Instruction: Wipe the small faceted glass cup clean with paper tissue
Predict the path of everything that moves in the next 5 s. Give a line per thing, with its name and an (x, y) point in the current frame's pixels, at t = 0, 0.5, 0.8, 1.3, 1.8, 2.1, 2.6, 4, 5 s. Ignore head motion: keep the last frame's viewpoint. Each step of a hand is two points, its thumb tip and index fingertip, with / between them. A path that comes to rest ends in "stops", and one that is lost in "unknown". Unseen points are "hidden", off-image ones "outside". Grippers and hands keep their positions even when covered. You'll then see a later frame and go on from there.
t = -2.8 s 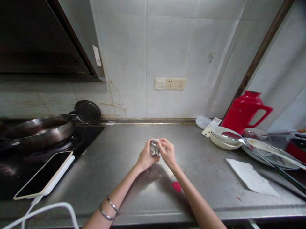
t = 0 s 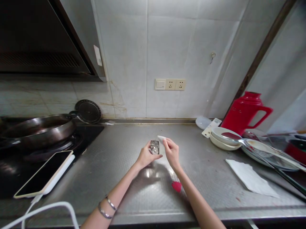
small folded white paper tissue: (162, 139) (153, 147) (161, 138) (155, 143) (159, 139) (154, 144) (161, 141) (157, 140) (155, 142)
left hand: (162, 156)/(157, 145) (159, 151)/(154, 144) (160, 154)/(155, 145) (158, 152)/(155, 145) (160, 154)/(155, 146) (158, 153)/(156, 146) (159, 153)/(154, 145) (160, 158)/(152, 138) (159, 155)/(152, 140)
right hand: (163, 140)/(158, 141) (157, 148)/(151, 148) (163, 141)/(157, 140) (155, 151)/(149, 147) (161, 143)/(155, 141) (155, 149)/(149, 145) (163, 142)/(157, 143) (156, 141)/(153, 143) (158, 144)/(153, 144)

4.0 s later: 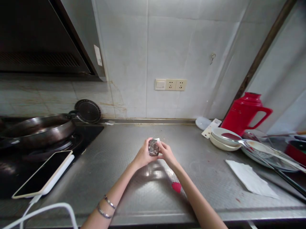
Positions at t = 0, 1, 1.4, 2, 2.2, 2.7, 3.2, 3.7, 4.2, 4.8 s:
small folded white paper tissue: (157, 140) (155, 142) (160, 137) (158, 144) (158, 140) (153, 147) (159, 140) (154, 143) (159, 140) (153, 145)
right hand: (157, 142)/(153, 143) (159, 145)/(154, 145) (163, 138)/(158, 141) (162, 145)/(157, 145) (160, 142)/(155, 141) (154, 149)/(148, 149) (162, 141)/(156, 142) (156, 148)/(150, 144) (162, 143)/(157, 141) (155, 150)/(149, 146)

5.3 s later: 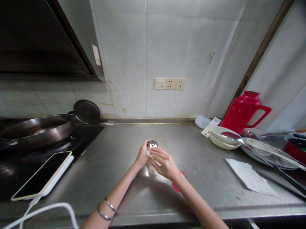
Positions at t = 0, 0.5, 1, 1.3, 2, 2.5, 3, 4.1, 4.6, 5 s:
small folded white paper tissue: (152, 149) (155, 142) (155, 148) (155, 143) (157, 143) (154, 138) (158, 140) (160, 137) (158, 141) (156, 143)
left hand: (155, 152)/(152, 143) (160, 153)/(155, 144) (159, 151)/(154, 144) (159, 154)/(155, 145) (159, 152)/(153, 142) (159, 153)/(154, 141) (160, 163)/(151, 135) (160, 159)/(154, 140) stops
right hand: (153, 160)/(146, 156) (159, 145)/(154, 142) (160, 153)/(154, 150) (155, 147)/(151, 144) (160, 145)/(155, 145) (153, 148)/(152, 140) (155, 145)/(153, 143) (164, 138)/(160, 141) (158, 143)/(155, 141) (157, 144)/(153, 143)

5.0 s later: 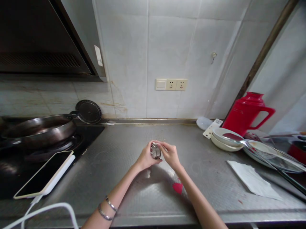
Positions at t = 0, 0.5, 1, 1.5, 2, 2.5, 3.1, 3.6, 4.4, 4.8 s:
small folded white paper tissue: (157, 144) (158, 142) (155, 145) (161, 139) (155, 145) (159, 143) (157, 146) (158, 138) stops
left hand: (162, 161)/(156, 142) (161, 159)/(154, 141) (160, 158)/(155, 141) (161, 158)/(154, 141) (160, 158)/(155, 142) (160, 155)/(152, 140) (161, 154)/(155, 142) (161, 155)/(153, 140) (160, 163)/(152, 136) (161, 159)/(156, 141)
right hand: (158, 145)/(154, 143) (161, 143)/(157, 143) (157, 146)/(152, 144) (164, 139)/(161, 141) (158, 151)/(150, 146) (162, 145)/(157, 144) (159, 149)/(153, 147) (159, 139)/(155, 139) (157, 143)/(155, 142) (160, 140)/(157, 142)

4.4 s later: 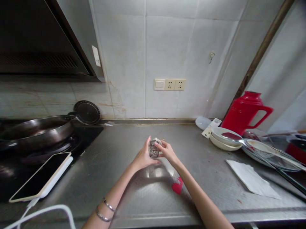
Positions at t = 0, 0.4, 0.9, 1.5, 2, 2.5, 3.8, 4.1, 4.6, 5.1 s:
small folded white paper tissue: (158, 141) (157, 140) (158, 139) (156, 141) (157, 141) (155, 143) (156, 141) (154, 145) (153, 143) (152, 148)
left hand: (159, 163)/(150, 137) (159, 160)/(154, 141) (160, 162)/(155, 143) (158, 159)/(154, 142) (158, 160)/(155, 141) (157, 158)/(153, 142) (160, 156)/(153, 142) (159, 155)/(153, 143) (160, 158)/(155, 143) (158, 152)/(153, 145)
right hand: (155, 143)/(153, 142) (158, 141)/(155, 143) (160, 140)/(157, 141) (160, 142)/(155, 142) (158, 143)/(153, 142) (158, 145)/(152, 142) (159, 144)/(155, 142) (159, 146)/(155, 146) (157, 147)/(151, 144) (158, 149)/(152, 146)

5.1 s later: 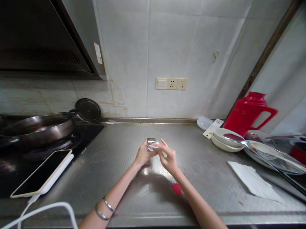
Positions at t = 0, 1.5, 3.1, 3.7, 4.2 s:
small folded white paper tissue: (153, 147) (159, 141) (162, 139) (159, 141) (162, 140)
right hand: (159, 149)/(153, 146) (162, 144)/(157, 141) (158, 144)/(157, 138) (160, 140)/(156, 143) (161, 142)/(163, 146)

